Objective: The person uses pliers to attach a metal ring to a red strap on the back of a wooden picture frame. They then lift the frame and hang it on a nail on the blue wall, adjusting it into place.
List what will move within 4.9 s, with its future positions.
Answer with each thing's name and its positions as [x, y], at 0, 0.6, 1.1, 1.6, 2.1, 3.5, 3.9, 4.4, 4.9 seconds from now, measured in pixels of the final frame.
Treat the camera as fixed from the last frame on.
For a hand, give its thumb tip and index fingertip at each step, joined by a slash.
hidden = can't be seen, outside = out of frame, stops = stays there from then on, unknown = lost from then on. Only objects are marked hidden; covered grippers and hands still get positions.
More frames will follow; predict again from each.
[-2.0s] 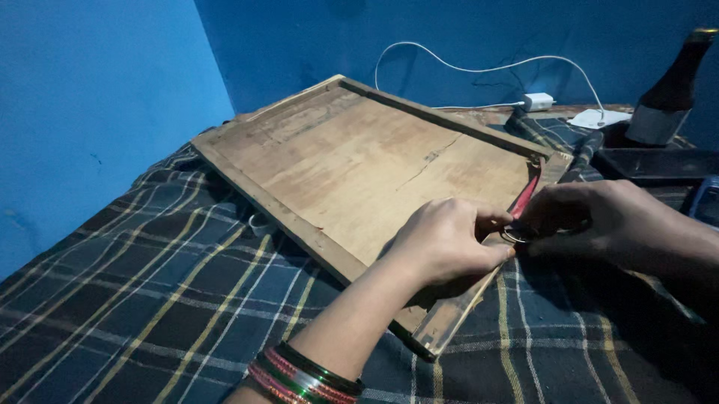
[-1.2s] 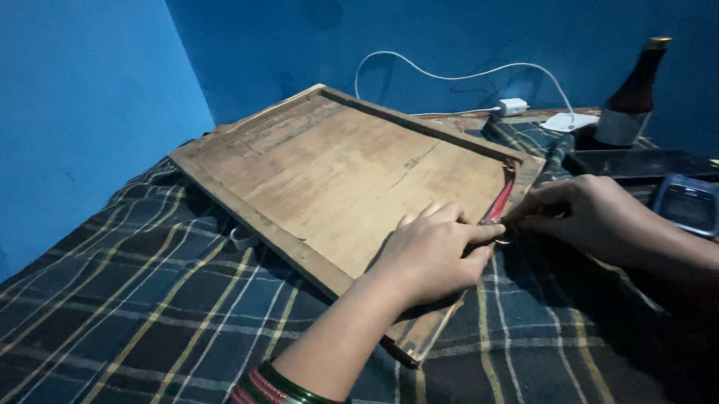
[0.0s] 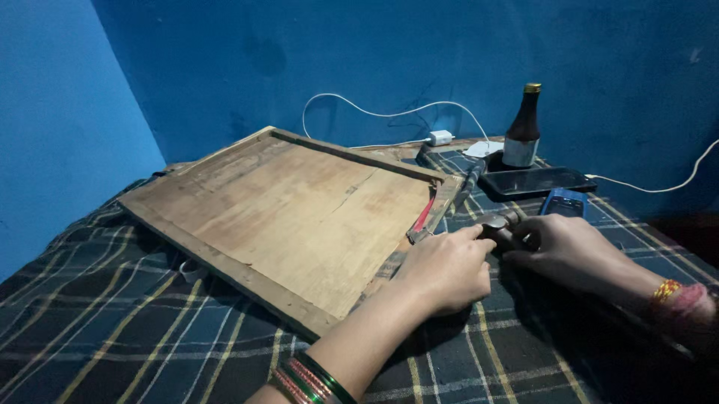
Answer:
claw hammer: [501, 230] [462, 198] [455, 198] [452, 199] [446, 199] [454, 195] [454, 195] [451, 207] [449, 202]
left hand: [482, 269]/[489, 247] [429, 237]/[422, 211] [431, 280]/[403, 233] [430, 287]/[403, 251] [431, 287]/[399, 258] [432, 248]/[418, 247] [413, 232]/[415, 241] [408, 232]/[410, 230] [409, 234]/[410, 231]
right hand: [512, 259]/[523, 246] [483, 216]/[491, 231] [482, 211]/[485, 220] [484, 215]/[486, 214] [479, 218]/[486, 222] [479, 206]/[487, 219] [486, 210]/[492, 221] [488, 228]/[484, 224] [486, 228]/[484, 219]

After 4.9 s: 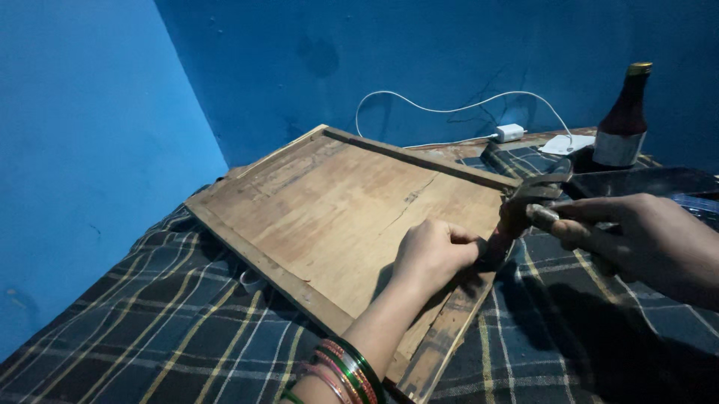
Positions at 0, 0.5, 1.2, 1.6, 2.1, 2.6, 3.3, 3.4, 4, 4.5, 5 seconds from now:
claw hammer: [525, 210] [521, 216] [522, 216] [524, 216] [515, 216] [512, 219] stops
right hand: [573, 243]/[568, 231] [564, 245]/[556, 233] [574, 245]/[567, 235] [566, 240]/[563, 236] [558, 245]/[553, 231] [556, 248]/[547, 235] [558, 250]/[549, 244] [558, 253]/[548, 234] [563, 250]/[552, 237] stops

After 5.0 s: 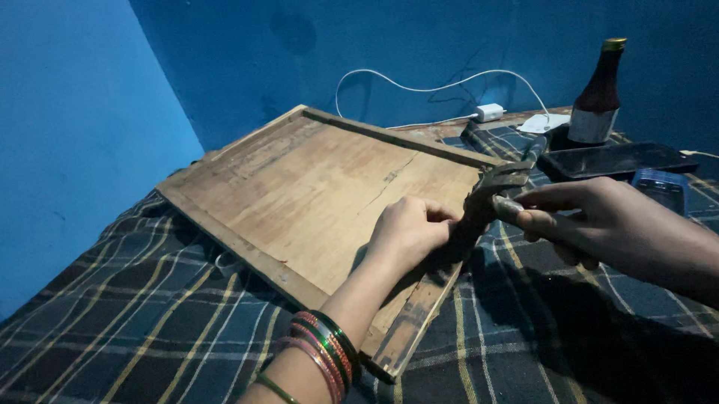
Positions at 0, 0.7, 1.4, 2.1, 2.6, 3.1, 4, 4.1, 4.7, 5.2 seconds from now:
claw hammer: [490, 201] [491, 200] [491, 200] [496, 195] [491, 201] [492, 202] [492, 198] [491, 202] [489, 203] [501, 191]
left hand: [449, 227]/[454, 218] [447, 230]/[453, 218] [453, 229]/[454, 221] [435, 213]/[432, 202] [439, 216]/[438, 214] [436, 218]/[436, 221] [443, 217]/[439, 221] [444, 216]/[440, 219] [451, 219]/[439, 225] [448, 219]/[444, 225]

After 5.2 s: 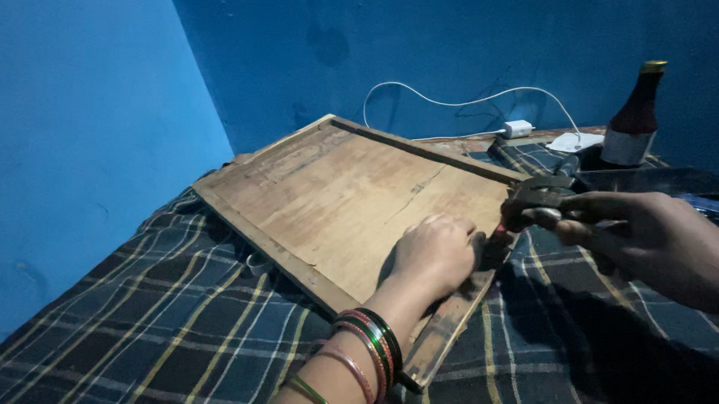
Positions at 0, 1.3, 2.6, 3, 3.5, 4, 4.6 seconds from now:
claw hammer: [530, 209] [540, 211] [546, 214] stops
left hand: [475, 234]/[470, 239] [491, 264]/[487, 241] [482, 255]/[492, 239] [485, 258]/[496, 238] [490, 259]/[490, 237] [493, 257]/[493, 242] [479, 256]/[484, 241]
right hand: [565, 238]/[558, 228] [572, 241]/[571, 214] [577, 240]/[575, 212] [581, 243]/[576, 217] [579, 244]/[579, 224] [575, 240]/[579, 225] [579, 245]/[577, 216]

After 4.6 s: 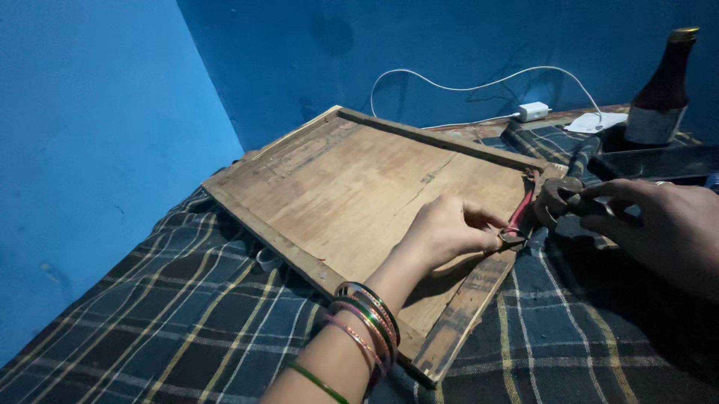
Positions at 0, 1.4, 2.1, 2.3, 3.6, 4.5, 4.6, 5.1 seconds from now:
left hand: [492, 245]/[498, 230] [508, 248]/[499, 240] [510, 246]/[499, 241] [505, 249]/[503, 241] [499, 246]/[506, 233] [522, 237]/[511, 234] [516, 235]/[510, 234] [517, 252]/[509, 248]
right hand: [601, 231]/[599, 201] [599, 228]/[594, 200] [597, 232]/[593, 197] [597, 235]/[592, 203] [545, 257]/[529, 247] [548, 245]/[534, 221] [548, 247]/[533, 222] [538, 240]/[535, 224]

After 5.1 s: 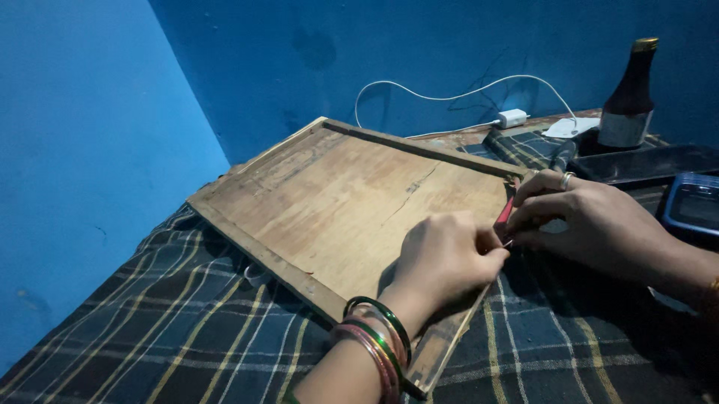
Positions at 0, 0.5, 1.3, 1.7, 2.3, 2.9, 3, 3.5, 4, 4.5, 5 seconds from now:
claw hammer: hidden hidden [549, 207] [550, 206] [537, 174] [517, 201] [516, 202] [514, 202] [519, 196] [516, 201] [518, 195]
left hand: [499, 256]/[492, 252] [500, 255]/[496, 240] [505, 270]/[490, 244] [501, 267]/[487, 239] [496, 254]/[489, 246] [501, 270]/[478, 249] [505, 274]/[472, 257] [500, 276]/[470, 255] [502, 274]/[476, 248] [498, 276]/[470, 257] [499, 272]/[478, 251]
right hand: [520, 243]/[516, 227] [537, 239]/[519, 206] [550, 233]/[561, 171] [573, 228]/[583, 199] [554, 194]/[558, 200] [540, 219]/[537, 215] [545, 221]/[547, 221] [537, 226]/[538, 209] [552, 222]/[558, 220] [548, 223]/[550, 223] [538, 222]/[544, 215]

